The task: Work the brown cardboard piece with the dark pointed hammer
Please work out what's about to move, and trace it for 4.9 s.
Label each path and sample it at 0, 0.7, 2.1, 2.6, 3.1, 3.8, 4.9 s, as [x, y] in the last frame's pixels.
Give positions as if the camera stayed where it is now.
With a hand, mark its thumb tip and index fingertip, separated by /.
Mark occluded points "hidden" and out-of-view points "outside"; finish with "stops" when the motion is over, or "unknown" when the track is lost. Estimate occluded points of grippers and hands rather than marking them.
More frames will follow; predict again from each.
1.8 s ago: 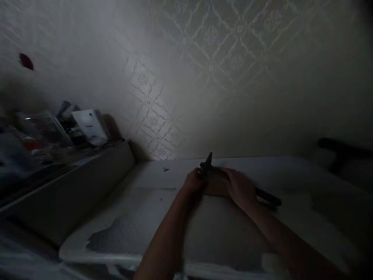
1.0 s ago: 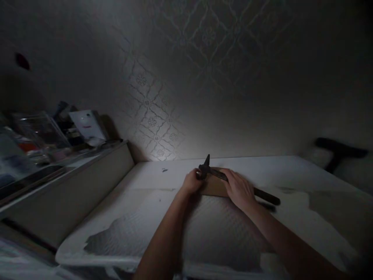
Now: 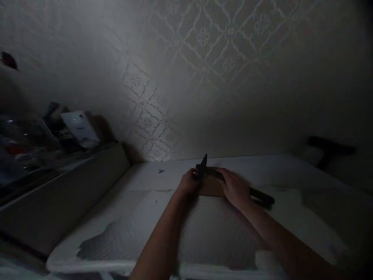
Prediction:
dark pointed hammer: [232, 182] [232, 182] [252, 189] stops
small metal nail: [161, 171] [161, 171] [161, 171] [161, 171] [159, 171] hidden [207, 178]
left hand: [200, 183]/[200, 175] [200, 182]/[200, 174] [181, 172]/[182, 171] [159, 171]/[157, 171] [156, 170]/[155, 171] [205, 174]/[205, 176] [207, 183]/[208, 182]
right hand: [223, 180]/[217, 172] [222, 179]/[217, 172] [225, 176]/[222, 174] [218, 180]/[215, 182] stops

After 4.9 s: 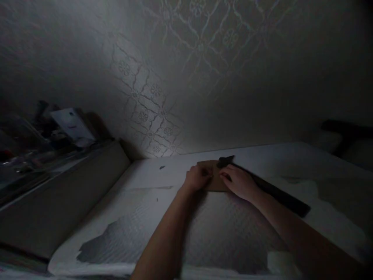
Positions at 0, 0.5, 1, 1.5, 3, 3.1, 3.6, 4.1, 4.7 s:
dark pointed hammer: [259, 183] [259, 183] [259, 183] [258, 181] [243, 175] stops
right hand: [222, 176]/[219, 176] [222, 176]/[219, 176] [222, 176]/[219, 177] [236, 172]/[240, 170] [230, 172]/[223, 165] stops

